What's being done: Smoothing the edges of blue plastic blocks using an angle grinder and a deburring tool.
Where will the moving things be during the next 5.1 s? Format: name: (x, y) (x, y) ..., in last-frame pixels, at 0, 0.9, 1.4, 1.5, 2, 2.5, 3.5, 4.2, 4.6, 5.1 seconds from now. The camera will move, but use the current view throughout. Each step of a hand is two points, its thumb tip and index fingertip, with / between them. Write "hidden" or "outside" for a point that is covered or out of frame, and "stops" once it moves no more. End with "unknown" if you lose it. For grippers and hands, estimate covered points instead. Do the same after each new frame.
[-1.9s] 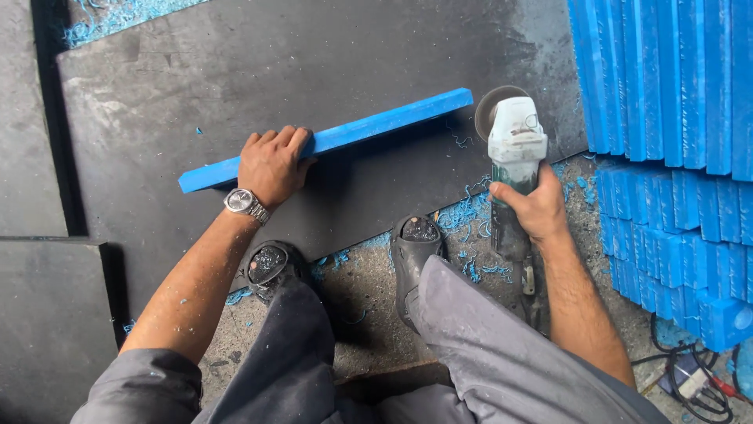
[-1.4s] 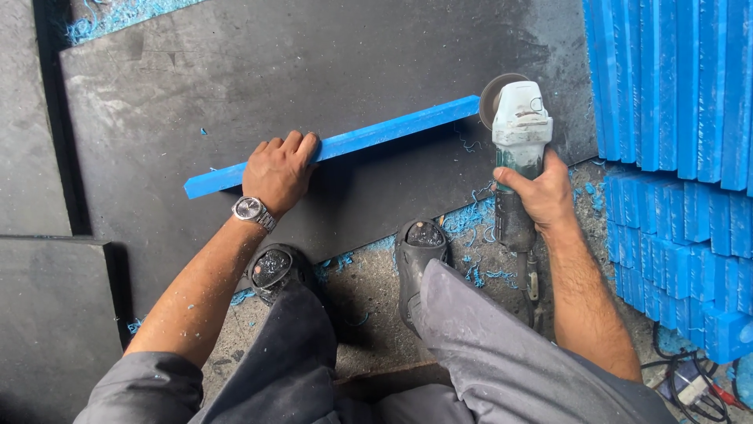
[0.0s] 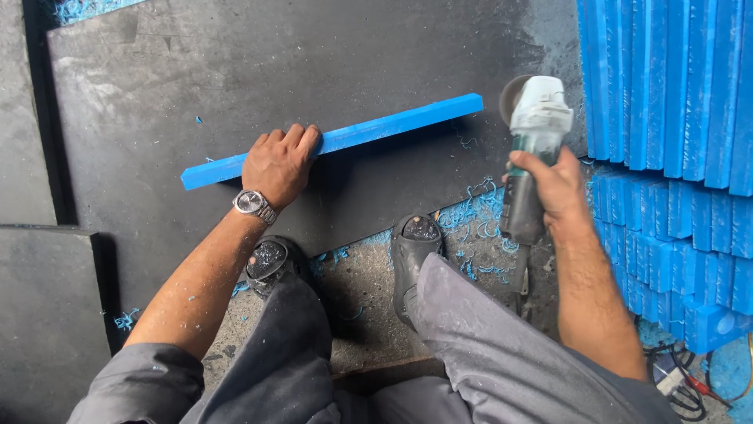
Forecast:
blue plastic block with two holes: (334, 140) (327, 144) (326, 146) (324, 145) (326, 145) (300, 151) (319, 144) (311, 145) stops
angle grinder: (533, 153) (512, 173) (501, 172) (493, 167) (369, 191) (345, 199) (298, 215) (268, 224) (248, 232) (225, 250)
left hand: (303, 152)/(312, 135) (226, 184)/(187, 159) (224, 190)/(202, 171) (224, 191)/(201, 172) (224, 189)/(201, 172) (225, 190)/(201, 171) (216, 194)/(196, 175) (211, 197)/(198, 172) (207, 196)/(197, 170) (216, 192)/(194, 172)
right hand: (510, 163)/(522, 145) (489, 179)/(506, 163) (476, 177)/(497, 159) (468, 178)/(489, 158) (345, 217)/(367, 183) (324, 224)/(350, 186) (271, 240)/(299, 199) (247, 252)/(273, 210) (230, 263)/(252, 219) (215, 284)/(231, 230)

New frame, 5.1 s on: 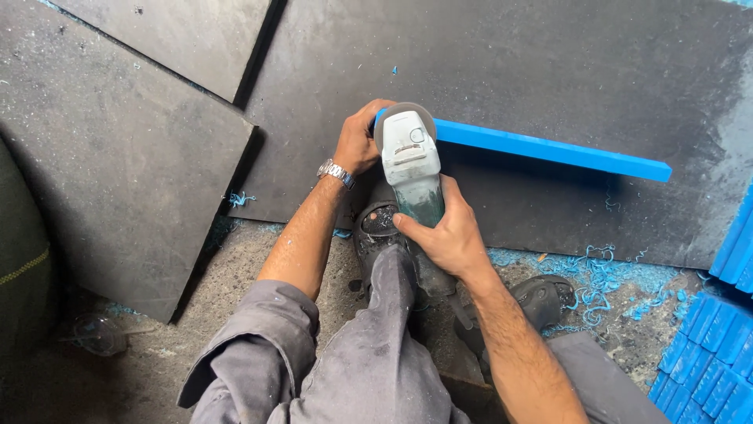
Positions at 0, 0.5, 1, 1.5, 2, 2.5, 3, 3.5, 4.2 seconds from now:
blue plastic block with two holes: (524, 145) (520, 144) (520, 145) (518, 147) (505, 144) (540, 150) (578, 104) outside (688, 113)
angle grinder: (416, 192) (476, 200) (450, 201) (587, 219) (625, 237) outside outside outside outside
left hand: (404, 134)/(397, 107) (392, 133)/(401, 109) (388, 133)/(400, 107) (400, 136)/(401, 110) (399, 132)/(401, 108) (453, 150)/(458, 117) (562, 122)/(576, 94) outside (625, 151)/(706, 124)
right hand: (397, 217)/(425, 177) (453, 220)/(476, 195) (427, 213)/(447, 194) (571, 221)/(578, 211) (612, 232)/(616, 224) outside/(739, 251) outside outside (700, 353)/(703, 302)

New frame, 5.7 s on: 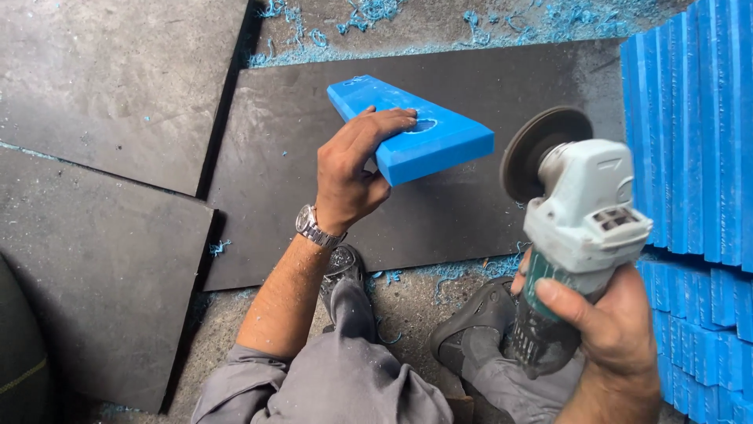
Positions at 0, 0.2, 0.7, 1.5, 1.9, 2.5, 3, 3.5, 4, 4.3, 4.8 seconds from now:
blue plastic block with two holes: (402, 120) (404, 122) (406, 122) (388, 127) (397, 128) (382, 135) (409, 154) (503, 178) (463, 210) (466, 221) (456, 212)
angle grinder: (574, 247) (518, 273) (577, 260) (550, 281) (535, 288) (627, 201) (610, 184) (649, 228) (596, 389) (585, 393) (582, 385)
left hand: (393, 157)/(410, 121) (409, 165)/(427, 128) (427, 181)/(451, 148) (425, 181)/(454, 144) (423, 178)/(451, 138) (389, 215)/(380, 177) (299, 236)/(322, 207) (380, 220)/(361, 204) (351, 210)/(335, 208) (354, 212)/(333, 213) (345, 207)/(319, 211)
right hand: (543, 287)/(542, 229) (498, 327)/(499, 269) (561, 309)/(549, 247) (538, 325)/(545, 264) (530, 334)/(532, 270) (626, 250)/(597, 205) (620, 225)/(591, 175) (623, 281)/(676, 221) outside/(605, 403) (548, 420)/(595, 406) (548, 397)/(597, 404)

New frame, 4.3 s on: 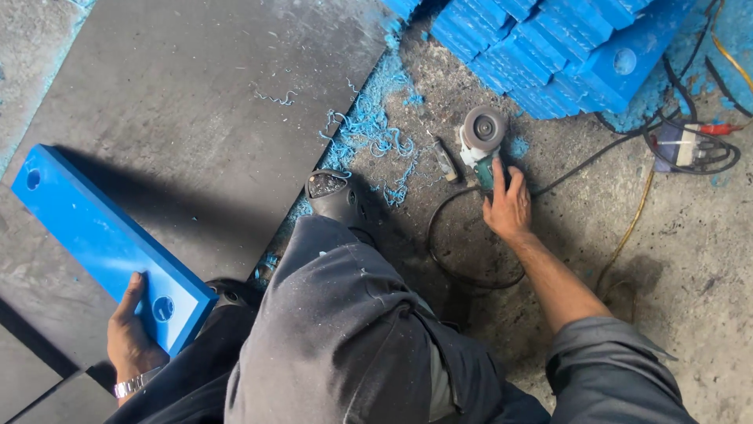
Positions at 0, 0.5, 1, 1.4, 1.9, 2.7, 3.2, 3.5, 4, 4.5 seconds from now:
blue plastic block with two holes: (108, 244) (101, 243) outside outside outside outside outside outside stops
angle grinder: (485, 159) (480, 154) (457, 131) (452, 138) (446, 148) stops
hand deburring tool: (444, 159) (444, 159) (444, 159) (433, 144) (422, 127) (377, 124) (184, 252) (184, 250) (211, 258) (221, 238)
left hand: (135, 283)/(144, 290) (124, 290)/(132, 302) (12, 315)/(27, 327) outside outside (162, 265)/(143, 234) (198, 245)/(143, 201) (260, 219)/(265, 224) (294, 203)/(309, 209) (210, 199)/(188, 190)
right hand: (487, 202)/(500, 158) (472, 187)/(504, 152) (451, 158)/(485, 126) (377, 116)/(377, 92) (415, 164)/(425, 147) (414, 126)/(410, 125) (251, 243)/(232, 224) (234, 234)/(231, 231) (241, 211)/(245, 214) (242, 208)/(244, 208)

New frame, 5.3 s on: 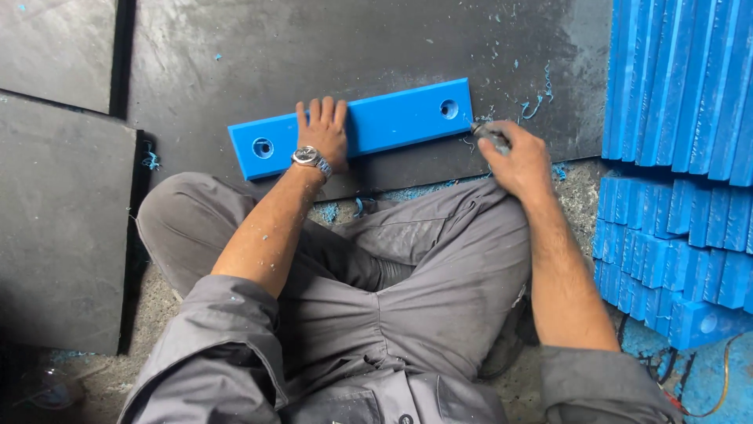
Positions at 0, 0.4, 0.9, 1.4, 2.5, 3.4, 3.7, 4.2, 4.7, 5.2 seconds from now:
blue plastic block with two holes: (355, 128) (312, 101) (301, 78) (287, 80) (301, 88) (324, 59) (304, 80) (268, 74) (234, 68) (231, 72)
hand deburring tool: (493, 138) (475, 121) (466, 111) (450, 126) (522, 115) (490, 132) (481, 129) (436, 106) (430, 91) (421, 117)
left hand: (335, 147)/(333, 100) (364, 160)/(385, 95) (394, 159)/(388, 93) (391, 157)/(389, 91) (373, 142)/(379, 82) (327, 152)/(371, 128) (364, 169)/(391, 107) (377, 147)/(373, 76) stops
right hand: (482, 141)/(490, 126) (465, 124)/(474, 111) (461, 120)/(470, 109) (448, 141)/(460, 139) (518, 115)/(515, 118) (480, 131)/(493, 124) (469, 132)/(481, 122) (430, 114)/(434, 100) (425, 95)/(433, 89) (420, 126)/(432, 125)

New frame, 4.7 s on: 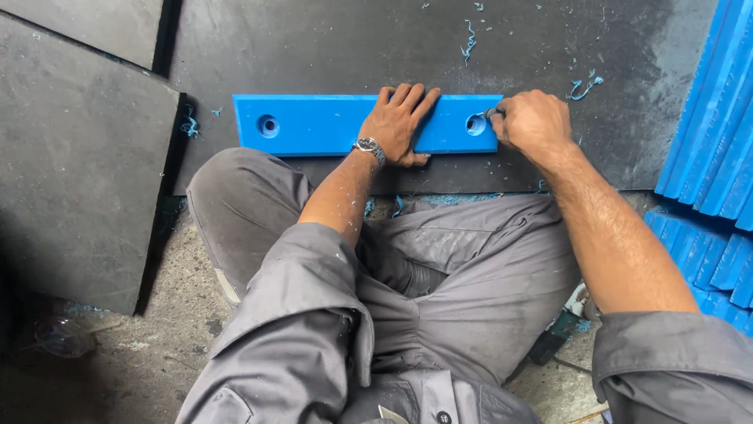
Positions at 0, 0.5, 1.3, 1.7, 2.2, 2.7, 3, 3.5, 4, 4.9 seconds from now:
blue plastic block with two holes: (368, 124) (366, 124) (365, 118) (373, 116) (385, 44) (181, 14) (127, 71) (113, 44) (97, 12) hidden
hand deburring tool: (495, 113) (476, 137) (509, 123) (504, 152) (500, 158) (500, 165) (496, 160) (498, 157) (501, 159) (512, 368)
left hand: (423, 163)/(436, 88) (423, 162)/(437, 86) (421, 158)/(433, 81) (378, 157)/(407, 77) (396, 79)/(380, 14) (229, 49)/outside (165, 132)/(103, 113) (147, 171)/(69, 160) (140, 140)/(64, 135) (596, 320)/(603, 300)
right hand: (490, 117)/(498, 111) (474, 147)/(486, 147) (494, 143)/(502, 139) (494, 151)/(506, 143) (491, 157)/(503, 145) (489, 168)/(502, 155) (487, 165)/(502, 151) (488, 162)/(502, 150) (491, 162)/(504, 150) (504, 369)/(512, 371)

